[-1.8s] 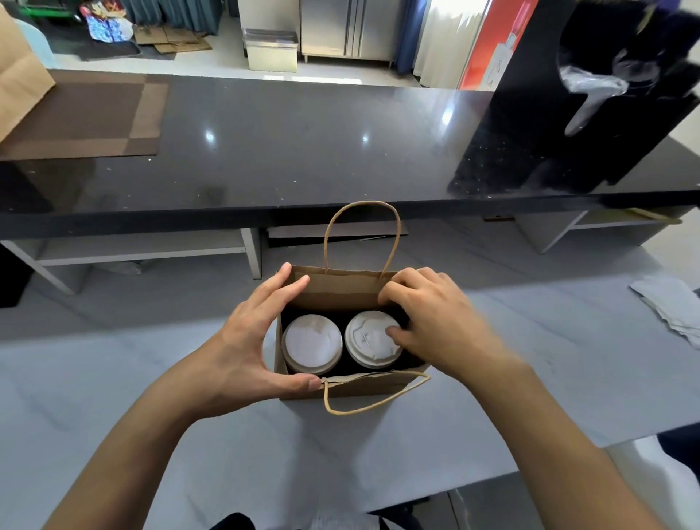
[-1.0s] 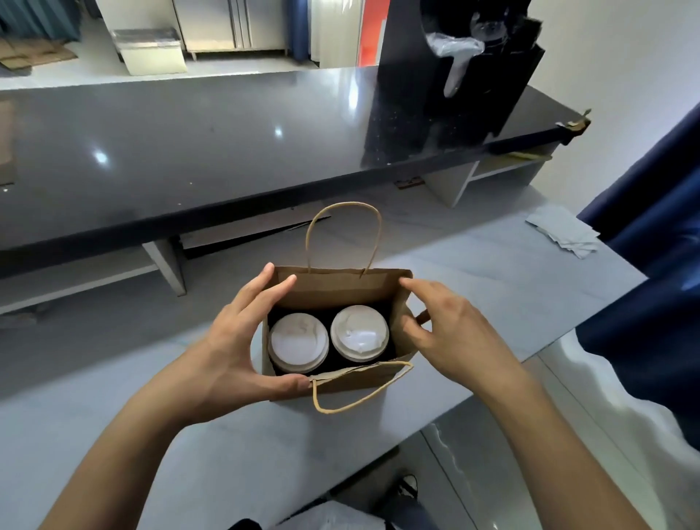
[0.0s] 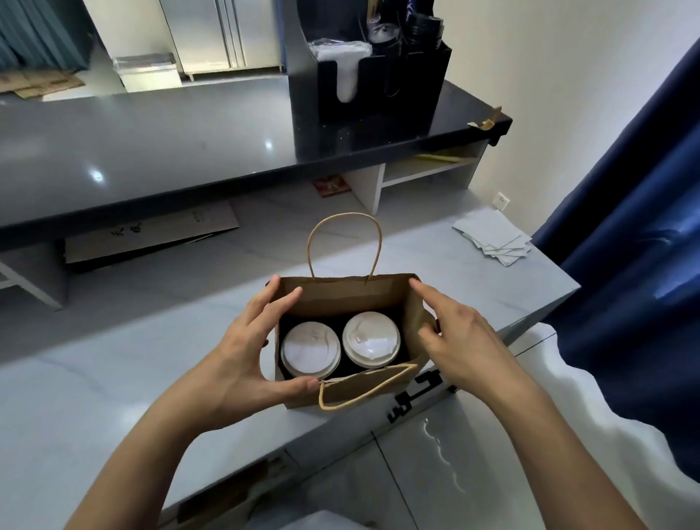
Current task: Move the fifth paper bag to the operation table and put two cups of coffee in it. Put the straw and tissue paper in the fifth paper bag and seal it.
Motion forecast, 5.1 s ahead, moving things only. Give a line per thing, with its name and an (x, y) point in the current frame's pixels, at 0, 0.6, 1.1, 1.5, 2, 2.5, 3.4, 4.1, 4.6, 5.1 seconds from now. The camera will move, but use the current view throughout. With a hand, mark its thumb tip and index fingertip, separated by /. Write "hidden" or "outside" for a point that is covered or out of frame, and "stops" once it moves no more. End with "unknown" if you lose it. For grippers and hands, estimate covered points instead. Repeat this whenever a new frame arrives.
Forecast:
brown paper bag: (350, 342) (450, 283) (454, 227) (453, 201) (464, 181) (478, 169) (484, 150) stops
coffee cup with white lid: (311, 350) (417, 287) (426, 231) (427, 210) (441, 193) (453, 179) hidden hidden hidden hidden
coffee cup with white lid: (371, 339) (469, 283) (469, 227) (466, 200) (476, 177) (487, 162) hidden hidden hidden hidden
left hand: (317, 391)/(304, 288) (418, 322)/(407, 242) (432, 258)/(420, 195) (438, 232)/(415, 176) (450, 209)/(419, 166) (448, 182)/(418, 155) outside outside outside outside
right hand: (424, 321)/(411, 270) (503, 281)/(489, 237) (500, 231)/(489, 196) (484, 203)/(472, 173) (477, 185)/(463, 159) (482, 167)/(472, 143) outside outside outside outside

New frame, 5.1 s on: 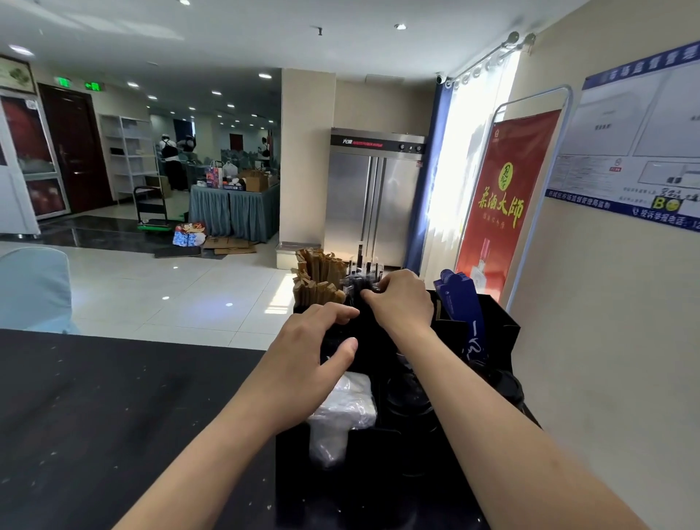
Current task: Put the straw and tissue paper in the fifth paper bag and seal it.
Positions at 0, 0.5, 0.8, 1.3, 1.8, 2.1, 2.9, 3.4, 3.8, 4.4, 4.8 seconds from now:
wrapped dark straws: hidden hidden (378, 288) (384, 276) (395, 288) (385, 378) outside outside outside outside hidden
left hand: (353, 337)/(359, 307) (348, 345)/(356, 314) (343, 345)/(352, 314) (350, 339)/(360, 304) (362, 340)/(373, 280) (374, 404)/(379, 327) outside outside outside outside outside
right hand: (369, 290)/(377, 292) (370, 285)/(376, 281) (379, 277)/(381, 279) (384, 237)/(391, 240) (408, 218)/(419, 221) (396, 298)/(412, 298) outside outside outside outside outside

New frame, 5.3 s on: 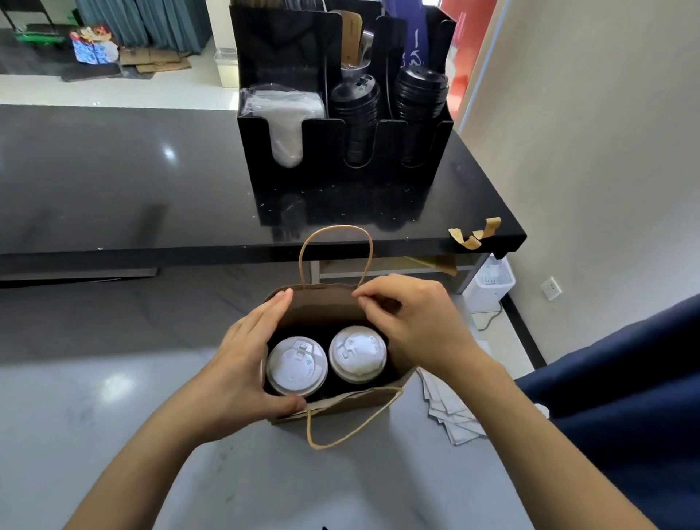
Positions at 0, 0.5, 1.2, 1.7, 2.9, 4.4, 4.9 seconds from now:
white tissue paper: (445, 391) (445, 391) (450, 368) (463, 341) (323, 326) (324, 343) (324, 343)
left hand: (302, 408)/(291, 292) (301, 411)/(292, 297) (300, 407)/(294, 297) (301, 409)/(294, 299) (302, 407)/(290, 296) (260, 345)/(248, 292) (251, 397)/(273, 359)
right hand: (367, 299)/(359, 295) (438, 326)/(431, 325) (453, 387)/(452, 385) (468, 357)/(471, 358) (321, 350)/(315, 352) (422, 316)/(417, 303) (422, 328)/(394, 334)

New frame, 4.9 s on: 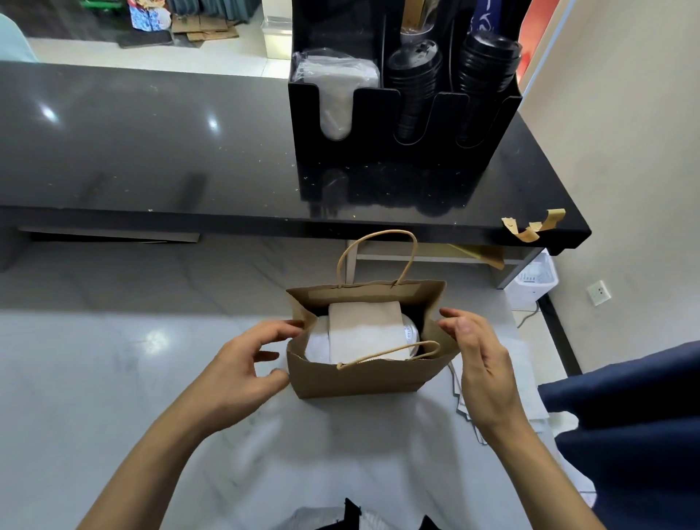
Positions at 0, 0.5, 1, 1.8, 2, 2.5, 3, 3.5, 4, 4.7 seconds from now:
brown paper bag: (369, 342) (366, 340) (364, 347) (365, 345) (367, 344) (366, 344) (366, 344) (366, 345) (366, 350) (369, 363)
tan sealing sticker: (518, 231) (518, 231) (518, 231) (518, 231) (518, 231) (517, 230) (513, 230) (497, 215) (479, 292) (345, 367)
left hand: (284, 370)/(308, 336) (308, 342)/(309, 338) (308, 333)/(300, 297) (305, 325)/(311, 312) (304, 326)/(311, 313) (305, 327)/(312, 314) (305, 327)/(311, 313) (306, 327)/(311, 313) (308, 326)/(310, 317) (312, 341)/(315, 330)
right hand: (467, 322)/(434, 325) (421, 352)/(421, 336) (428, 330)/(444, 314) (435, 324)/(436, 314) (459, 295)/(452, 292) (522, 231)/(503, 248) (507, 228)/(506, 234) (499, 211)/(500, 218) (479, 291)/(469, 293) (346, 364)/(343, 355)

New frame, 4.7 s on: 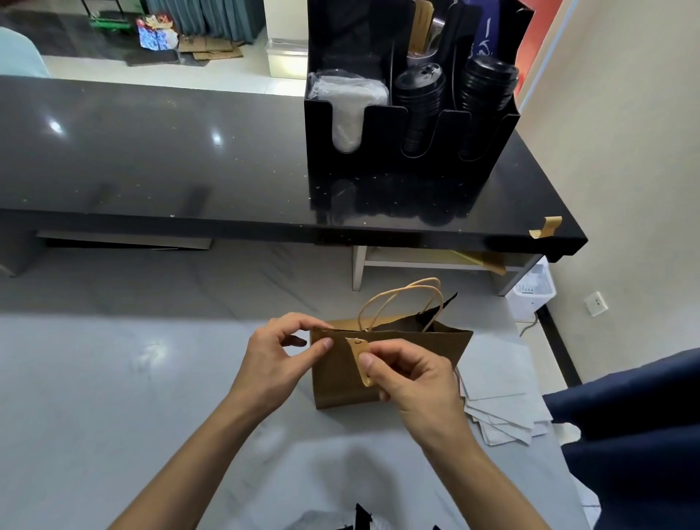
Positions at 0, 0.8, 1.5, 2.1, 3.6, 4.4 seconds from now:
tan sealing sticker: (362, 361) (340, 341) (335, 342) (331, 341) (333, 349) (336, 349)
left hand: (327, 339)/(330, 329) (327, 348)/(333, 337) (327, 350)/(322, 341) (325, 349)/(325, 333) (323, 346)/(338, 334) (335, 341)/(336, 339)
right hand: (363, 359)/(360, 351) (342, 344)/(369, 348) (336, 333)/(371, 352) (334, 334)/(369, 349) (333, 343)/(365, 363) (336, 360)/(366, 369)

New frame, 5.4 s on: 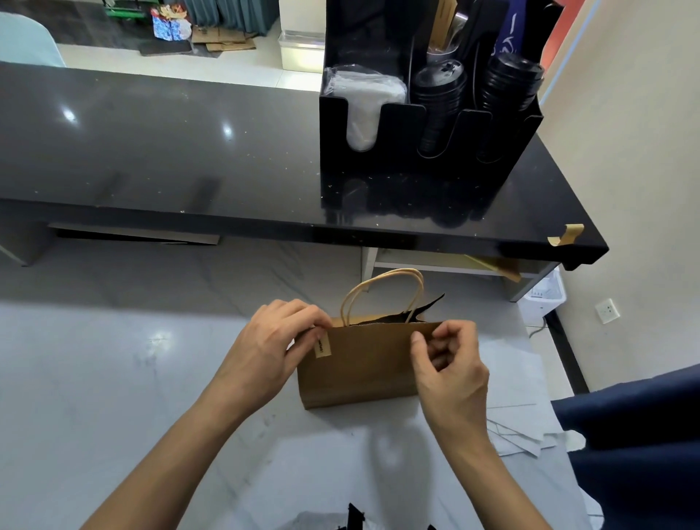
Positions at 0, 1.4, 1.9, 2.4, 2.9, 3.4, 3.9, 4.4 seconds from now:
brown paper bag: (367, 361) (360, 356) stops
tan sealing sticker: (322, 343) (314, 325) stops
tan sealing sticker: (568, 235) (568, 235) (568, 235) (568, 235) (570, 234) (562, 245) (543, 253) (440, 310)
left hand: (320, 327)/(328, 330) (380, 329)/(375, 326) (401, 325)/(398, 313) (396, 332)/(393, 325) (396, 334)/(393, 326) (398, 336)/(395, 326) (397, 334)/(395, 326) (402, 320)/(399, 313)
right hand: (415, 335)/(435, 337) (429, 330)/(437, 320) (431, 328)/(438, 324) (495, 280)/(487, 291) (569, 233)/(550, 257) (563, 249)/(553, 249) (539, 254)/(539, 252) (435, 309)/(448, 298)

